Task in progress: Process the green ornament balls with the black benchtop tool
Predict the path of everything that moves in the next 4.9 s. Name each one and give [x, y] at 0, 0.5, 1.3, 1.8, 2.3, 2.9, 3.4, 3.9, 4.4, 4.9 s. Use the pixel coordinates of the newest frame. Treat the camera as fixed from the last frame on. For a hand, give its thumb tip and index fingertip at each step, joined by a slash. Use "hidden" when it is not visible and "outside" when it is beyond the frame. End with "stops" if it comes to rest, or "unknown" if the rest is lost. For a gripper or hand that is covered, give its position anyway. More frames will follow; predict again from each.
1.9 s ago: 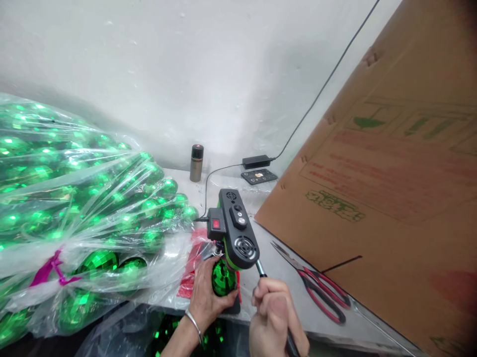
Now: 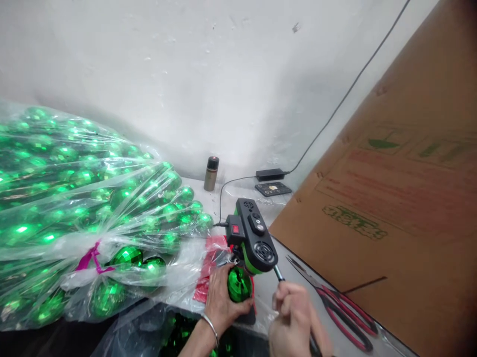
green faceted ornament ball: [154, 268] [154, 268] [194, 246] [198, 252] [221, 282] [235, 283] [238, 286] stops
left hand: [245, 298]/[234, 265] [194, 318]/[201, 300] [189, 254]/[186, 239] [200, 261]/[193, 237] [219, 281]/[209, 260] [235, 298]/[228, 265] [243, 304]/[234, 267] stops
right hand: [293, 283]/[279, 313] [294, 289]/[279, 319] [294, 289]/[276, 314] [294, 288]/[280, 317] [293, 284]/[282, 312] [293, 287]/[280, 307] [295, 287]/[280, 309] [293, 297]/[277, 322] stops

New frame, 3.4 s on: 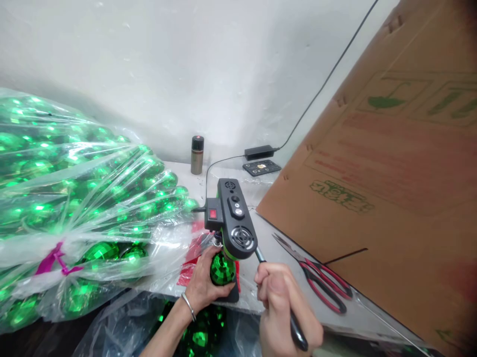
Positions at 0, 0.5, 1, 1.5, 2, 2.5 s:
black-grip lever of the benchtop drill press: [281, 299] [275, 301] [273, 301] [273, 301] [271, 293] [265, 299]
right hand: [271, 273]/[255, 296] [269, 283]/[253, 308] [268, 284]/[251, 306] [267, 284]/[251, 304] [264, 277]/[254, 302] [263, 282]/[247, 305]

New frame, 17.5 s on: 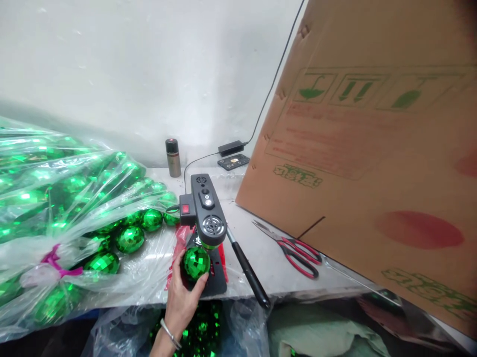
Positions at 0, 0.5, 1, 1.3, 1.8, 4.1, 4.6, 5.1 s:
green faceted ornament ball: [196, 264] [205, 262] [209, 264] [209, 265] [210, 265] hidden hidden hidden
green faceted ornament ball: [130, 238] [130, 238] [130, 238] [130, 238] [130, 238] [130, 238] [128, 243] [155, 241]
left hand: [200, 269]/[183, 251] [209, 273]/[197, 248] [215, 274]/[202, 249] stops

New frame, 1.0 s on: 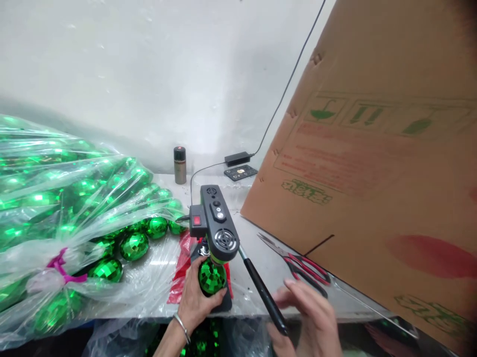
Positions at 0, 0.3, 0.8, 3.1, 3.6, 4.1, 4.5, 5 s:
green faceted ornament ball: [135, 246] [135, 246] [135, 246] [135, 246] [131, 249] [159, 249] [192, 271] [211, 277]
right hand: [263, 311]/[280, 284] [247, 292]/[239, 285] [254, 281]/[244, 306] unknown

